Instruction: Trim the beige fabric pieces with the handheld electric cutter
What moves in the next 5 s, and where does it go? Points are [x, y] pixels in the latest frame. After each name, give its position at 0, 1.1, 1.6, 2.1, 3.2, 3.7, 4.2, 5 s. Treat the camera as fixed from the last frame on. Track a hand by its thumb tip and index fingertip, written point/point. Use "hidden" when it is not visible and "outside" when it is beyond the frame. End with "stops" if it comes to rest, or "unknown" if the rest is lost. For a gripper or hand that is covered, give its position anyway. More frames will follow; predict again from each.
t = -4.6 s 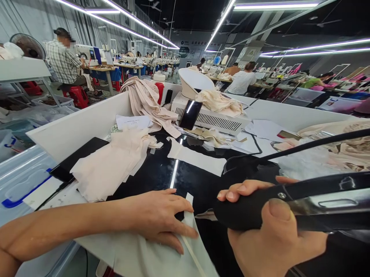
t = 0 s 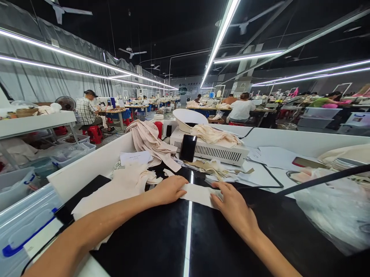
beige fabric piece: [199, 195] [194, 192] [191, 193] stops
beige fabric piece: hidden hidden [129, 196] [129, 201] [179, 233] [181, 244] [177, 254] [189, 263]
left hand: [185, 192]/[188, 187] [185, 193]/[189, 181] [133, 178]/[130, 175] [139, 186]/[140, 188] [145, 198]/[148, 204] [182, 214]/[171, 226] [207, 237]/[178, 233] [191, 232]/[194, 229]

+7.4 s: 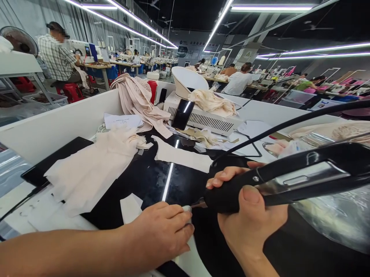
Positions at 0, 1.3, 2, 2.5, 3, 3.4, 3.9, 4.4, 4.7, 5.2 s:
black handheld electric cutter: [286, 181] [285, 179] [282, 176] [279, 177] [339, 208] hidden hidden hidden hidden outside
beige fabric piece: [173, 242] [170, 240] [172, 240] [171, 239] [168, 214] [157, 202] [153, 200] stops
left hand: [195, 244]/[188, 227] [190, 240]/[188, 224] [191, 243]/[187, 225] [190, 242]/[187, 225] [176, 210]/[177, 200] [195, 268]/[197, 245] [190, 259]/[192, 234] [188, 255]/[190, 233] [187, 254]/[188, 232] [190, 256]/[190, 234]
right hand: [239, 174]/[243, 165] [236, 171]/[245, 164] [229, 167]/[241, 164] [225, 166]/[236, 165] [268, 191]/[274, 178] [305, 225]/[291, 203] [291, 225]/[282, 201] [292, 226]/[278, 200] [298, 229]/[286, 201] [287, 217]/[279, 197]

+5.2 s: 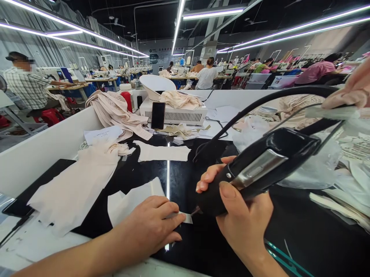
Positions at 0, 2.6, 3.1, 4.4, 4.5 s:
black handheld electric cutter: [259, 171] hidden [235, 171] [247, 180] [243, 182]
beige fabric piece: [145, 197] [159, 199] stops
left hand: [185, 240]/[183, 220] [190, 235]/[182, 221] [193, 237]/[184, 220] [189, 235]/[181, 220] [189, 235]/[182, 219]

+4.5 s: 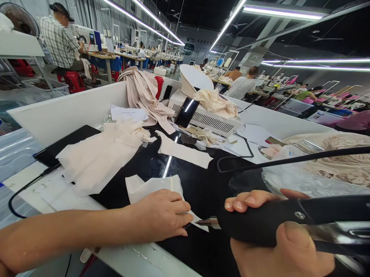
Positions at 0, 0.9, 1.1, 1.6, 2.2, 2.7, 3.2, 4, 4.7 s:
black handheld electric cutter: [301, 221] [318, 225] [335, 203] [304, 190] [269, 184] [271, 183] [276, 191] [290, 207] [316, 203]
beige fabric piece: [164, 192] [167, 193] [177, 197] [168, 221] [157, 215] [158, 217] [158, 220] [161, 221] [179, 214]
left hand: [187, 235]/[184, 219] [186, 223]/[188, 214] [175, 201]/[175, 202] [168, 206]/[166, 212] [173, 219]/[181, 198] [174, 222]/[181, 203] [175, 220]/[182, 204] [178, 219]/[186, 202] [166, 211]/[170, 220]
right hand: [264, 200]/[271, 189] [268, 200]/[277, 192] [269, 184]/[282, 184] [264, 177]/[265, 174] [237, 175]/[237, 178] [237, 175]/[241, 175] [235, 181]/[239, 177] [240, 194]/[246, 185] [251, 189]/[266, 183]

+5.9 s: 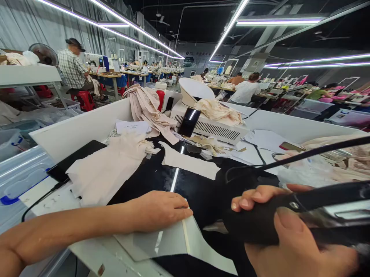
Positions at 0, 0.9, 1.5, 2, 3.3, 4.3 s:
black handheld electric cutter: [306, 215] [279, 179] [297, 194] [327, 212] [358, 250] [342, 235]
beige fabric piece: [182, 239] [180, 238] [179, 236] [179, 237] [169, 211] [169, 218]
left hand: [179, 212]/[186, 215] [181, 216]/[186, 216] [180, 216]/[184, 216] [183, 225]/[185, 229] [178, 226]/[179, 234] [192, 262]/[191, 246]
right hand: [259, 194]/[277, 185] [229, 169]/[246, 169] [240, 178]/[257, 177] [256, 192]/[271, 186] [274, 216]/[293, 213] [259, 202]/[280, 201]

